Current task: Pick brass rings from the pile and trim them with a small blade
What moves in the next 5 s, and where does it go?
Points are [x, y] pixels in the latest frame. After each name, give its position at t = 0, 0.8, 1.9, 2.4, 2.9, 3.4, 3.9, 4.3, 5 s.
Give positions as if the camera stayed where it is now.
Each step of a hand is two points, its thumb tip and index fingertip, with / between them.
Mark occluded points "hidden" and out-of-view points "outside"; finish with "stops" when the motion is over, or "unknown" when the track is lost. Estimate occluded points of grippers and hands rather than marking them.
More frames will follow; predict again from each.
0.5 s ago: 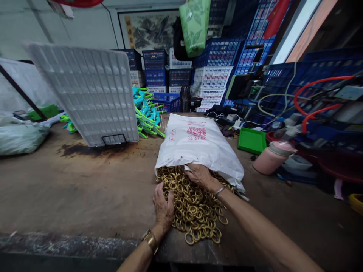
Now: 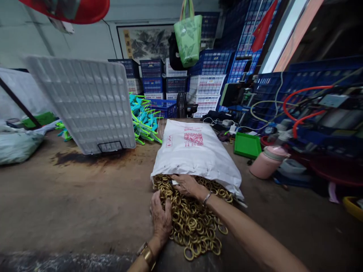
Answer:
small blade with white handle: [175, 182] [221, 213] [226, 244] [228, 244] [230, 245] [219, 244] [233, 243] [217, 264] [213, 271]
small bunch of brass rings: hidden hidden hidden hidden hidden hidden [210, 256] outside outside
right hand: [175, 186]/[170, 178] [215, 210]/[211, 209] [232, 251]/[223, 240] [231, 248]/[224, 240] [224, 245]/[224, 248] [222, 249]/[219, 244] [220, 245]/[221, 250] [204, 269]/[205, 271] [202, 268]/outside

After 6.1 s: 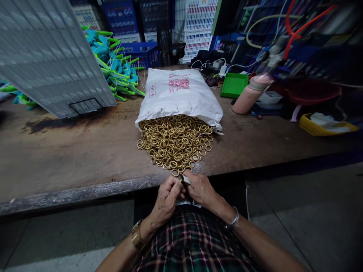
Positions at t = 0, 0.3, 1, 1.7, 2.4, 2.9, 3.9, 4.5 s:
small blade with white handle: [185, 179] [193, 170] [191, 170] [193, 175] [187, 182] [194, 174] [184, 176] [172, 178]
small bunch of brass rings: [180, 180] [177, 189] [180, 191] [182, 181] [180, 182] [178, 182] [164, 202] [161, 200]
left hand: [183, 185]/[185, 193] [179, 181]/[183, 187] [184, 178]/[186, 180] [187, 181]/[188, 185] [182, 179]/[183, 185] [181, 180]/[182, 186] [169, 187]/[173, 194] [163, 187]/[165, 186]
right hand: [191, 181]/[184, 179] [194, 171]/[191, 167] [194, 171]/[191, 169] [185, 173]/[188, 181] [189, 184]/[185, 184] [193, 176]/[188, 176] [186, 176]/[182, 175] [180, 180]/[174, 176]

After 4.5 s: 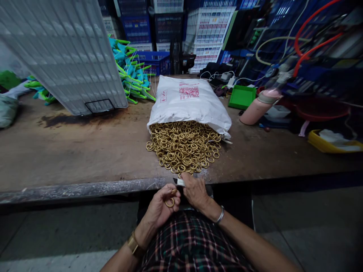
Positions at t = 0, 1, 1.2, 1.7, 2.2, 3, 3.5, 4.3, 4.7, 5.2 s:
small blade with white handle: [179, 182] [190, 172] [191, 173] [192, 177] [185, 181] [185, 169] [184, 169] [186, 171] [184, 171] [190, 169]
small bunch of brass rings: [170, 202] [180, 179] [181, 179] [181, 178] [179, 179] [170, 196] [170, 192] [174, 188] [174, 188] [176, 176]
left hand: [172, 189]/[174, 189] [183, 176]/[183, 180] [182, 176]/[184, 181] [181, 177]/[182, 183] [180, 177]/[180, 185] [174, 181]/[176, 186] [173, 177]/[174, 183] [178, 174]/[178, 172] [178, 174]/[178, 172] [179, 170]/[180, 173]
right hand: [188, 185]/[181, 180] [184, 171]/[186, 180] [183, 172]/[186, 180] [187, 175]/[186, 180] [189, 183]/[183, 181] [186, 170]/[187, 169] [188, 172]/[186, 169] [187, 172]/[184, 168] [186, 172]/[183, 173] [182, 167]/[181, 174]

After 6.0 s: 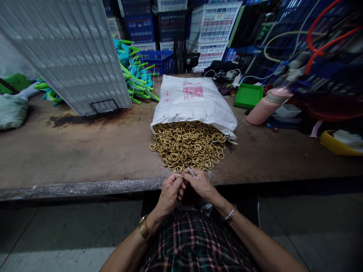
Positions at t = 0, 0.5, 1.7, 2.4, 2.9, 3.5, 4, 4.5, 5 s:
small blade with white handle: [192, 172] [185, 181] [184, 171] [184, 173] [181, 180] [180, 174] [175, 166] [183, 167] [182, 169]
small bunch of brass rings: [181, 180] [178, 181] [167, 191] [173, 188] [174, 182] [173, 184] [164, 194] [164, 186] [163, 180]
left hand: [182, 176]/[184, 183] [181, 177]/[181, 182] [169, 177]/[170, 180] [175, 177]/[178, 183] [174, 176]/[176, 183] [173, 184]/[176, 191] [165, 179]/[167, 181] [167, 173]/[168, 173] [172, 173]/[173, 177]
right hand: [183, 173]/[183, 179] [189, 184]/[184, 184] [183, 172]/[180, 169] [177, 172]/[180, 177] [183, 181]/[178, 180] [185, 180]/[181, 177] [181, 169]/[175, 164] [180, 169]/[178, 167] [175, 169]/[176, 175]

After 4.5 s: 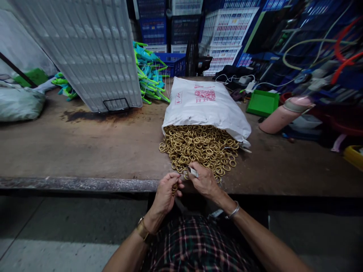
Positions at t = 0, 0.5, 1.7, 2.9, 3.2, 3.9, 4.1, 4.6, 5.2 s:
small blade with white handle: [193, 172] [194, 173] [189, 183] [187, 178] [188, 176] [196, 173] [196, 172] [201, 168] [202, 167]
small bunch of brass rings: [175, 189] [174, 183] [175, 187] [171, 194] [174, 192] [185, 179] [187, 178] [189, 175] [190, 180]
left hand: [179, 176]/[179, 176] [184, 177]/[184, 181] [183, 180]/[184, 187] [172, 180]/[173, 185] [177, 177]/[177, 184] [190, 170]/[190, 173] [190, 169]/[190, 174] [193, 168]/[192, 172] [192, 171]/[193, 176]
right hand: [191, 173]/[188, 171] [187, 173]/[187, 179] [192, 186]/[186, 184] [192, 180]/[189, 175] [191, 179]/[190, 173] [192, 172]/[192, 173] [192, 170]/[190, 172] [194, 164]/[195, 173] [194, 166]/[196, 173]

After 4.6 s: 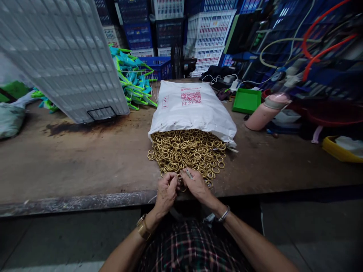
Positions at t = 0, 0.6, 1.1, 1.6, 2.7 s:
small blade with white handle: [189, 175] [189, 174] [186, 180] [181, 186] [182, 191]
small bunch of brass rings: [176, 184] [177, 189] [174, 196] [174, 192] [162, 211]
left hand: [179, 176]/[180, 180] [178, 180]/[180, 184] [176, 183]/[179, 188] [174, 184]/[177, 190] [165, 192]/[166, 194]
right hand: [181, 171]/[183, 180] [180, 173]/[183, 180] [178, 178]/[180, 186] [183, 188]/[180, 190] [188, 195]/[181, 186]

